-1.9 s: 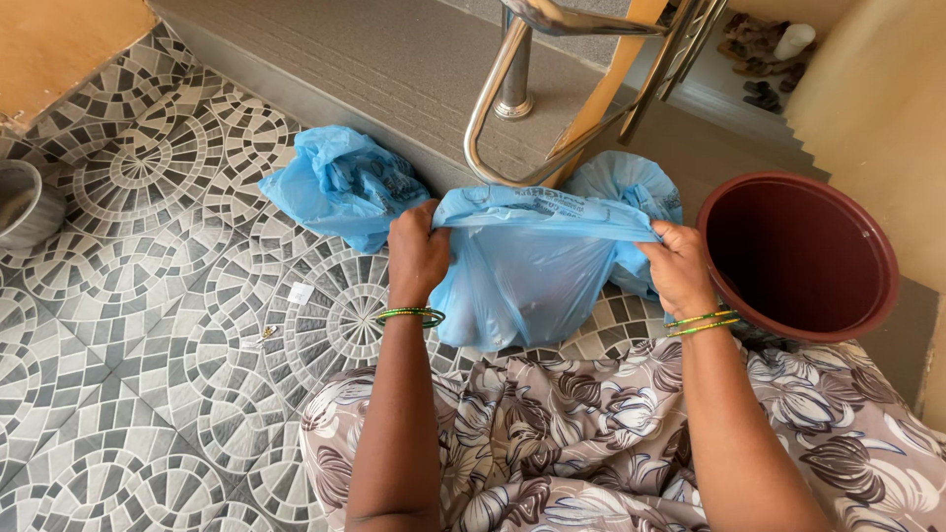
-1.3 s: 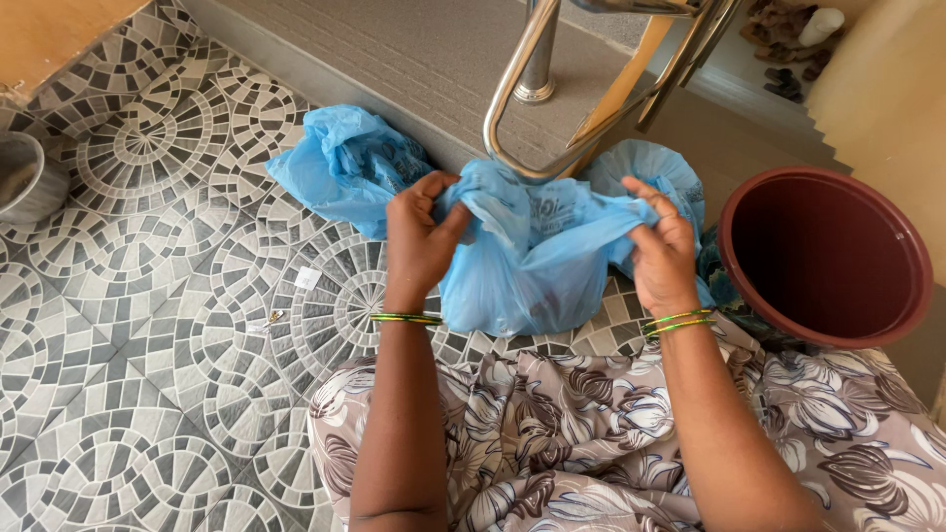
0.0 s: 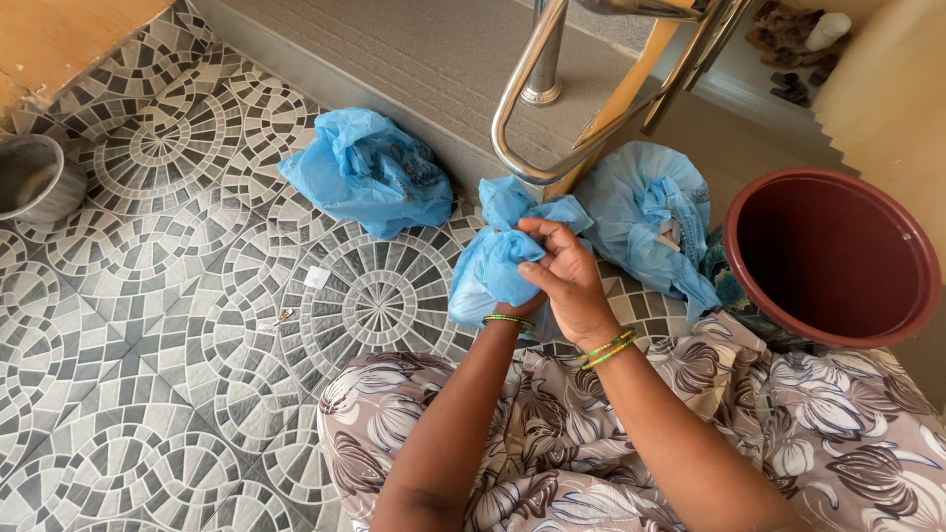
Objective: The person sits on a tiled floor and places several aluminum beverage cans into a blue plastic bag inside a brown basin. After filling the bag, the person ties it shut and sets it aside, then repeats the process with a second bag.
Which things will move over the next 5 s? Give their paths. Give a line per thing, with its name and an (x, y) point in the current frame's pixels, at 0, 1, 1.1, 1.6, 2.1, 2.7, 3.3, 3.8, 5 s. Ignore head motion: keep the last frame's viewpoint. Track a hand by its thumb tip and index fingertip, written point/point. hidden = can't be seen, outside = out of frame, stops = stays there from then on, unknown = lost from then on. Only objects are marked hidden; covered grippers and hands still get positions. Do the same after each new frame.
blue plastic bag with reddish contents: (503, 266) (522, 274) (527, 275) (523, 266) (522, 275) (522, 279) (532, 287) (529, 286) (525, 268)
left hand: (560, 266)/(547, 240) (561, 278)/(546, 223) (557, 283)/(533, 223) (443, 197)/(443, 180) (409, 188)/(436, 164) (403, 180)/(396, 170) (467, 200)/(470, 203) (455, 187)/(492, 212) (582, 287)/(557, 230)
right hand: (524, 266)/(527, 224) (561, 254)/(564, 228) (578, 241)/(577, 232) (696, 210)/(675, 193) (646, 239)/(633, 218) (604, 284)/(607, 271) (655, 225)/(634, 241) (601, 253)/(608, 213) (584, 238)/(596, 204)

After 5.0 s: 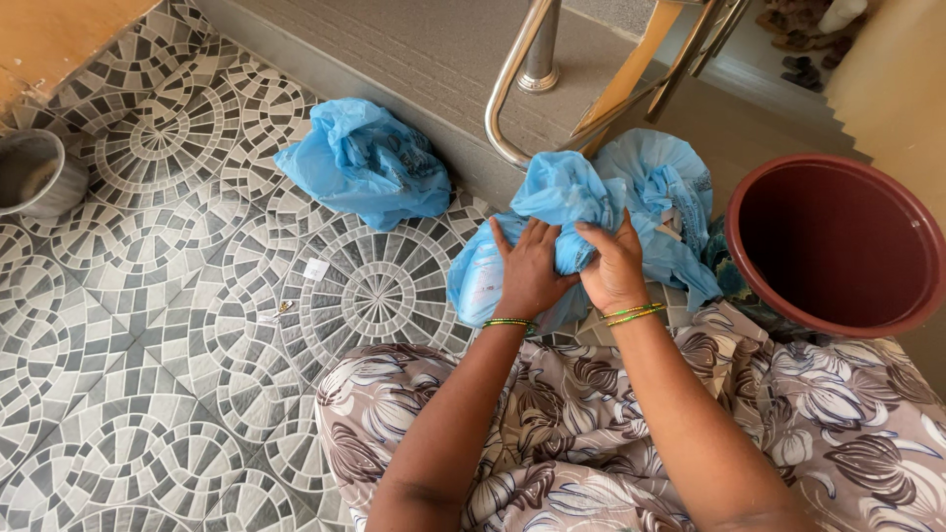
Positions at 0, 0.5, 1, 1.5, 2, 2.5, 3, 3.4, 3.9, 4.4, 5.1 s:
blue plastic bag with reddish contents: (525, 259) (532, 261) (534, 263) (525, 269) (527, 269) (526, 272) (521, 273) (523, 276) (527, 280) stops
left hand: (583, 277)/(557, 219) (571, 248)/(569, 231) (498, 212)/(533, 213) (548, 210)/(540, 234) (539, 197)/(556, 224) (562, 212)/(567, 227) (583, 246)/(547, 190) (558, 210)/(563, 220) (559, 234)/(558, 216) (555, 240)/(556, 218) (558, 239)/(546, 215)
right hand: (584, 228)/(596, 193) (593, 228)/(600, 193) (609, 213)/(615, 200) (589, 227)/(591, 209) (581, 225)/(573, 207) (575, 236)/(579, 221) (584, 232)/(578, 215) (584, 229)/(574, 223) (609, 210)/(593, 216) (555, 256)/(554, 206) (543, 269)/(532, 248)

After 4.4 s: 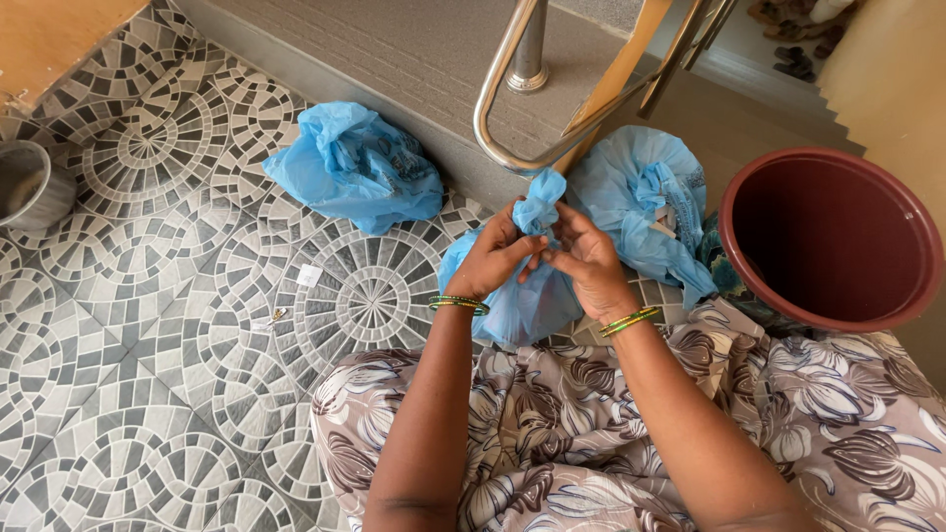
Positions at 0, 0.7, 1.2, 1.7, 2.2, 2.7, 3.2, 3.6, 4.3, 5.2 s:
left hand: (546, 240)/(548, 217) (549, 239)/(537, 215) (551, 232)/(537, 213) (549, 229)/(539, 223) (531, 210)/(530, 219) (516, 202)/(512, 211) (492, 205)/(478, 215) (485, 210)/(469, 212) (511, 209)/(496, 213) (558, 241)/(543, 235)
right hand: (547, 256)/(545, 205) (536, 268)/(524, 248) (541, 269)/(535, 230) (544, 277)/(530, 257) (533, 244)/(538, 222) (560, 237)/(547, 248) (549, 269)/(551, 284) (564, 282)/(570, 302) (571, 263)/(560, 239) (538, 249)/(542, 238)

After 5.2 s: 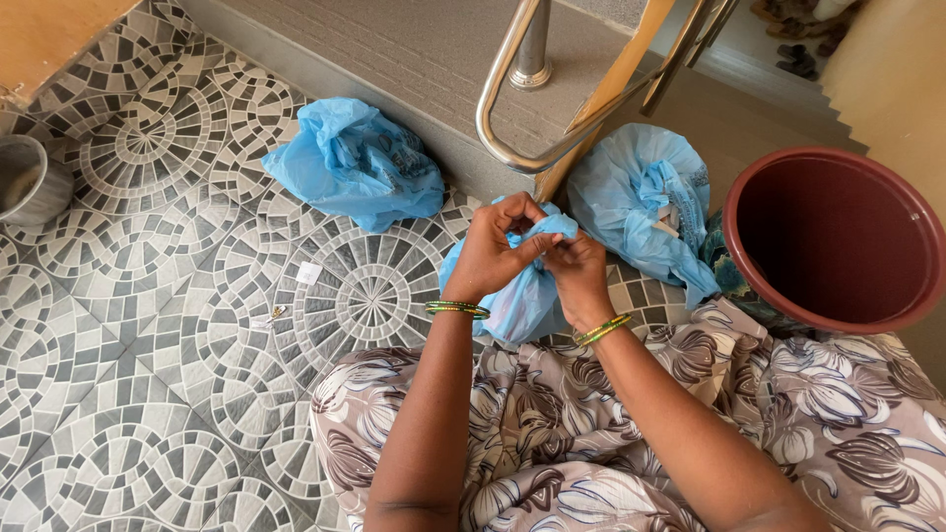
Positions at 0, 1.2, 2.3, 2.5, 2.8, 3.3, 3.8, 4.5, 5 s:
left hand: (559, 239)/(544, 233) (540, 245)/(530, 239) (540, 269)/(537, 248) (537, 266)/(534, 242) (535, 263)/(535, 241) (535, 268)/(535, 246) (538, 271)/(544, 249) (539, 258)/(533, 239) (539, 255)/(542, 243)
right hand: (539, 247)/(542, 237) (538, 252)/(548, 232) (555, 258)/(542, 234) (555, 256)/(544, 242) (555, 255)/(548, 238) (552, 267)/(548, 255) (554, 272)/(544, 263) (557, 255)/(559, 252) (545, 259)/(554, 252)

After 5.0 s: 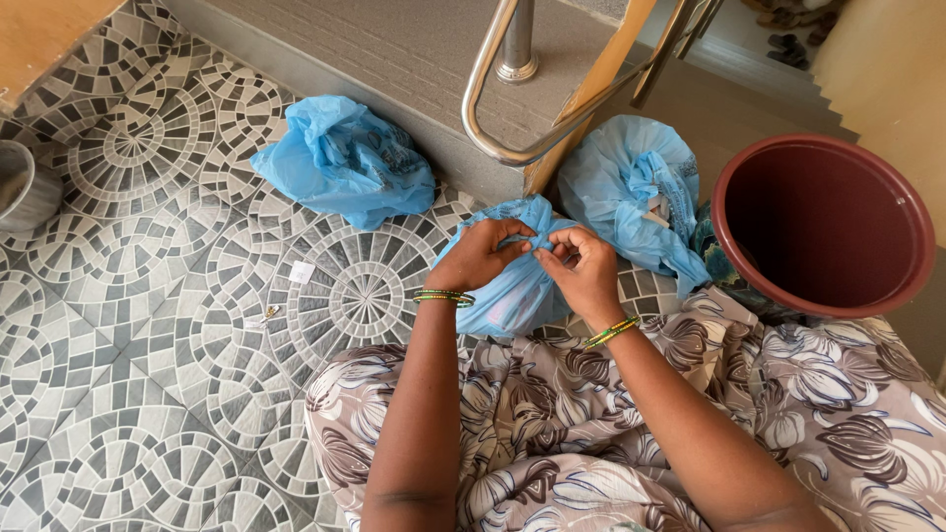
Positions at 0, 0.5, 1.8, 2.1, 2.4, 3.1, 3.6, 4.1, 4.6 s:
blue plastic bag with reddish contents: (510, 273) (510, 275) (506, 277) (506, 276) (514, 274) (519, 272) (515, 268) (505, 266) (413, 255)
left hand: (532, 249)/(535, 237) (523, 237)/(519, 236) (514, 231)/(509, 237) (509, 231)/(508, 223) (531, 304)/(494, 225) (513, 268)/(509, 234) (511, 253)/(515, 231) (502, 238)/(505, 217) (431, 225)/(427, 200)
right hand: (539, 253)/(548, 246) (533, 260)/(550, 262) (527, 273)/(547, 272) (529, 264)/(540, 262) (569, 244)/(571, 246) (567, 265)/(572, 262) (565, 264)/(566, 269) (556, 264)/(556, 272) (494, 266)/(492, 272)

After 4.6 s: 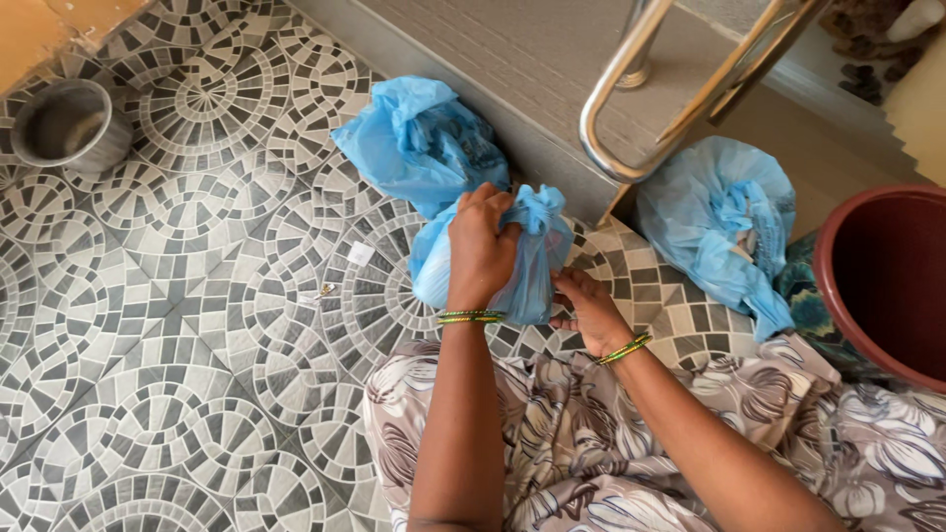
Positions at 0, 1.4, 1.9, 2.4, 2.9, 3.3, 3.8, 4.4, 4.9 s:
blue plastic bag with reddish contents: (500, 259) (306, 240) (317, 249) (299, 267) stops
crumpled blue plastic bag: (421, 143) (421, 143) (421, 143) (421, 143) (421, 143) (430, 161) (511, 234) (540, 257) (558, 261)
left hand: (512, 229)/(513, 203) (282, 220)/(277, 220) (309, 225)/(300, 219) (342, 242)/(287, 212) (336, 211)/(288, 170) (387, 193)/(369, 161) (463, 200)/(431, 169) (579, 289)/(574, 270) (531, 233)/(512, 264)
right hand: (556, 276)/(551, 282) (410, 291)/(406, 266) (429, 280)/(423, 258) (453, 259)/(447, 244) (448, 223)/(450, 197) (477, 228)/(487, 207) (593, 249)/(595, 251) (635, 240)/(613, 248) (627, 254)/(621, 242)

